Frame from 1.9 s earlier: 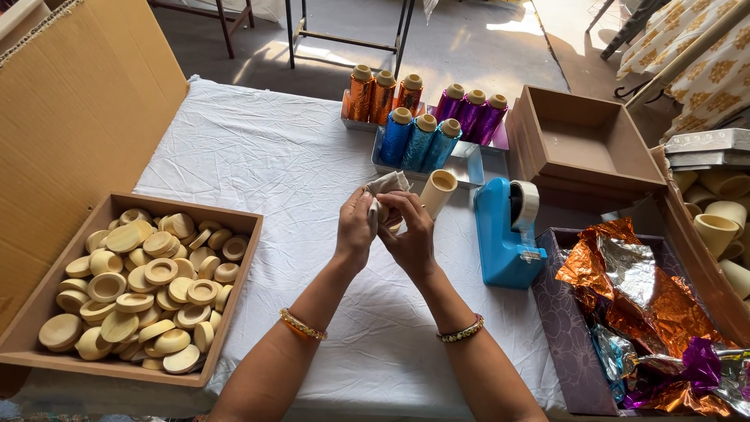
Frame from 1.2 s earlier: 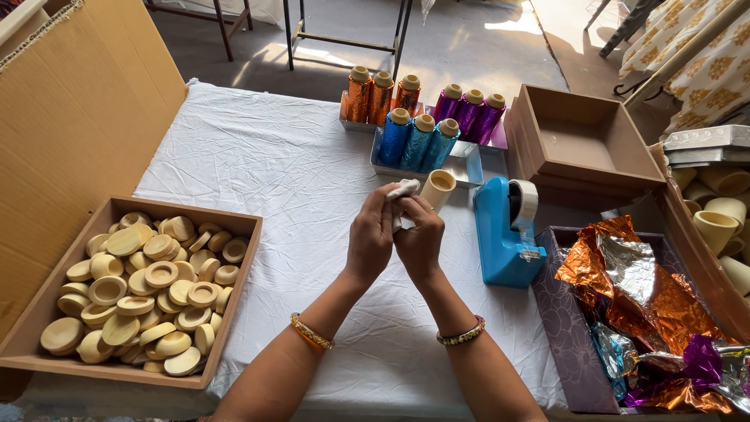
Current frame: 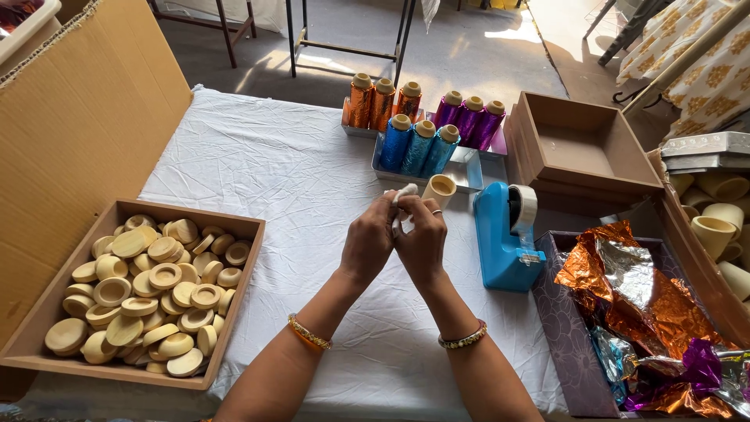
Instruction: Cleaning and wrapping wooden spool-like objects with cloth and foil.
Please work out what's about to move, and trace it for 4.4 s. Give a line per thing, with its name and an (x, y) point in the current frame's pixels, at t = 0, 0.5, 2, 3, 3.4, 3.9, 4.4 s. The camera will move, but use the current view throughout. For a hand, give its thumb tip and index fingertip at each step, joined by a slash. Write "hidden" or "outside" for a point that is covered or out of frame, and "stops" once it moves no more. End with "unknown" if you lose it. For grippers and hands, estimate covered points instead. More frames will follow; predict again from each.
white wiping cloth: (402, 197) (397, 212) (376, 226) (379, 211) (386, 217) stops
left hand: (387, 199)/(393, 194) (395, 202)/(395, 199) (366, 200)/(386, 198) stops
right hand: (390, 213)/(395, 203) (399, 206)/(403, 201) (372, 229)/(374, 213) (376, 219)/(378, 208) (386, 212)/(397, 199) (386, 210)/(394, 189) (384, 216)/(390, 194)

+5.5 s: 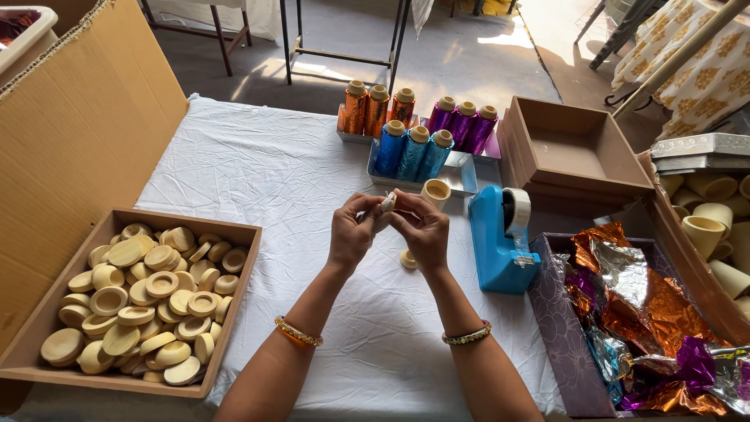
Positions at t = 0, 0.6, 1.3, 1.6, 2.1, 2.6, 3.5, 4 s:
white wiping cloth: (386, 206) (375, 226) (392, 220) (375, 225) (376, 229) (381, 237) (379, 245) (375, 241)
flat round wooden cap: hidden (390, 199) (353, 202) hidden hidden hidden hidden hidden
left hand: (379, 206)/(387, 201) (379, 209)/(384, 201) (358, 203)/(357, 184) (360, 200)/(381, 190) (357, 199)/(377, 200) (368, 204)/(382, 208) (362, 213)/(379, 185) (360, 202)/(381, 213)
right hand: (387, 217)/(395, 193) (395, 212)/(396, 194) (397, 211)/(402, 202) (371, 228)/(372, 209) (370, 232)/(369, 220) (371, 228)/(376, 219) (372, 223)/(368, 221) (368, 230)/(366, 215)

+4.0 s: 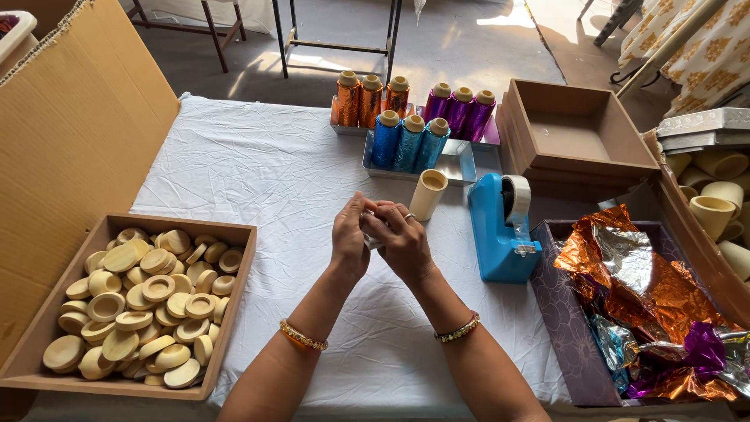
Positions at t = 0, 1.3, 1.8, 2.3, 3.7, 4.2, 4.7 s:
white wiping cloth: (370, 238) (394, 215) (383, 238) (373, 245) (384, 222) stops
left hand: (355, 199)/(376, 209) (388, 282)/(406, 275) unknown
right hand: (364, 226)/(360, 212) (387, 215)/(383, 211) (375, 218)/(373, 215) (359, 229)/(360, 224) (395, 203)/(389, 181) (389, 208)/(388, 186) (391, 209)/(390, 189)

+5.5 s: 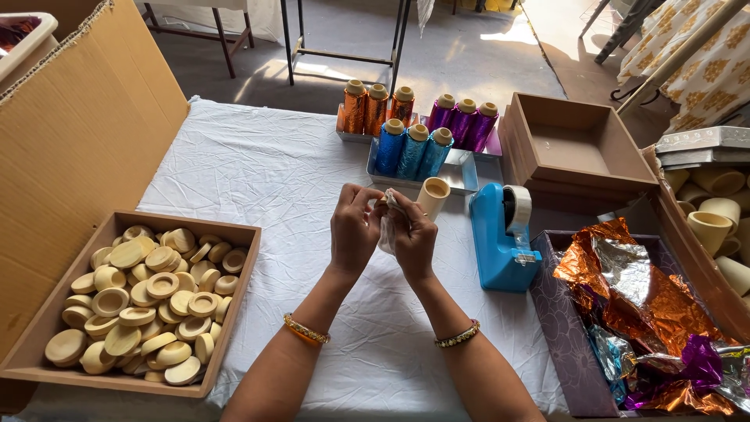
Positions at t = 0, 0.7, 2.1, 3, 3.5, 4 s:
white wiping cloth: (388, 227) (388, 227) (389, 225) (393, 243) (382, 216) (402, 245)
left hand: (379, 205)/(381, 196) (382, 203)/(382, 194) (378, 199)/(389, 192) (382, 214)/(384, 192) (371, 196)/(384, 212) (387, 218)/(387, 196)
right hand: (393, 210)/(392, 192) (390, 211)/(392, 192) (382, 215)/(381, 203) (394, 211)/(386, 203) (382, 220)/(380, 210) (393, 212)/(387, 207)

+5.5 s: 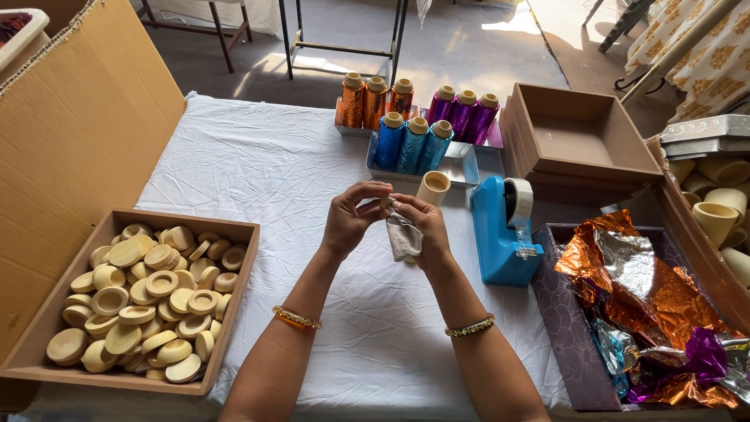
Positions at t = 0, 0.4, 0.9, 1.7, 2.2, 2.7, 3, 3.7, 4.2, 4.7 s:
white wiping cloth: (403, 236) (388, 208) (401, 222) (392, 233) (393, 233) (400, 225) (386, 240) (388, 224) (389, 220) (390, 217)
flat round wooden cap: (386, 204) (384, 205) (372, 195) (385, 195) (384, 195) (394, 203) (376, 188) (385, 197) stops
left hand: (391, 212)/(390, 190) (379, 192)/(391, 202) (368, 189)/(366, 196) (380, 198)/(385, 184) (379, 198)/(385, 185) (390, 209)/(392, 192) (369, 191)/(374, 175) (381, 200)/(382, 188) stops
right hand: (397, 203)/(389, 198) (393, 210)/(390, 203) (403, 199)/(402, 189) (389, 209)/(389, 198) (390, 208)/(390, 201) (401, 200)/(401, 192) (378, 218)/(376, 212) (396, 207)/(396, 185) (397, 207)/(398, 185) (393, 205)/(392, 187)

